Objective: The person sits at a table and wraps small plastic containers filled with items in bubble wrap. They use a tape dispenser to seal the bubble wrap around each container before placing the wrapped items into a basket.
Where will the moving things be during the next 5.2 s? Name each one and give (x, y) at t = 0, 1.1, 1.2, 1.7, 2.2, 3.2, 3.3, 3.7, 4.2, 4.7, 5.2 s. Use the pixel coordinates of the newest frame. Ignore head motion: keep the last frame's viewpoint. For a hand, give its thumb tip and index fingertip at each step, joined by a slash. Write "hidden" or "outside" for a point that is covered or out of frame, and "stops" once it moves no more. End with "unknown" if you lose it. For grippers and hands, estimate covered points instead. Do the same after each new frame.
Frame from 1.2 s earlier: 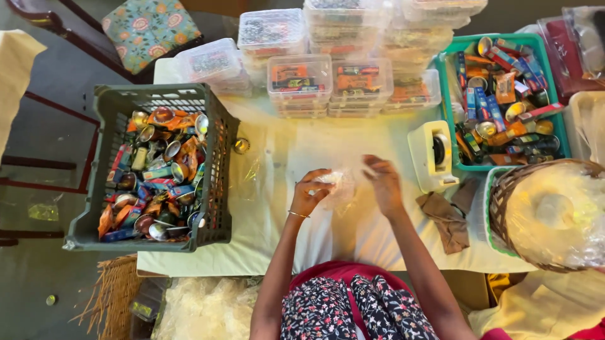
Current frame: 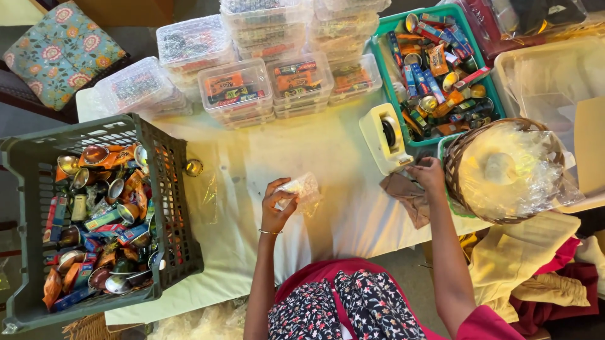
small clear filled container in plastic wrap: (299, 194) (290, 193) (290, 192) (294, 189) (283, 197) (305, 180) (303, 180) (302, 174) (307, 162) (295, 163) (291, 167)
left hand: (297, 199)/(296, 195) (295, 196)/(289, 181) (295, 197)/(289, 181) (292, 197)/(288, 180) (250, 193)/(250, 192) (298, 181)/(276, 169) (301, 187)/(280, 171) (296, 172)/(290, 165) (292, 157)/(295, 150) (295, 162)/(291, 149) (283, 150)/(290, 146)
right hand: (407, 167)/(423, 159) (302, 201)/(318, 190) (301, 199)/(316, 188) (300, 193)/(322, 183) (341, 197)/(350, 198) (323, 184)/(335, 175) (314, 186)/(331, 173) (305, 177)/(322, 162) (300, 164)/(319, 150) (323, 154)/(328, 143) (304, 153)/(318, 144)

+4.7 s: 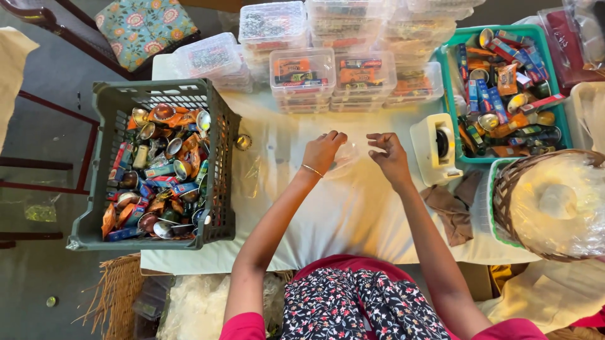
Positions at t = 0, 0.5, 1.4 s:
left hand: (343, 155)/(342, 142) (335, 141)/(343, 138) (329, 153)/(330, 150)
right hand: (373, 152)/(380, 142) (353, 148)/(368, 142) (345, 146)/(359, 145)

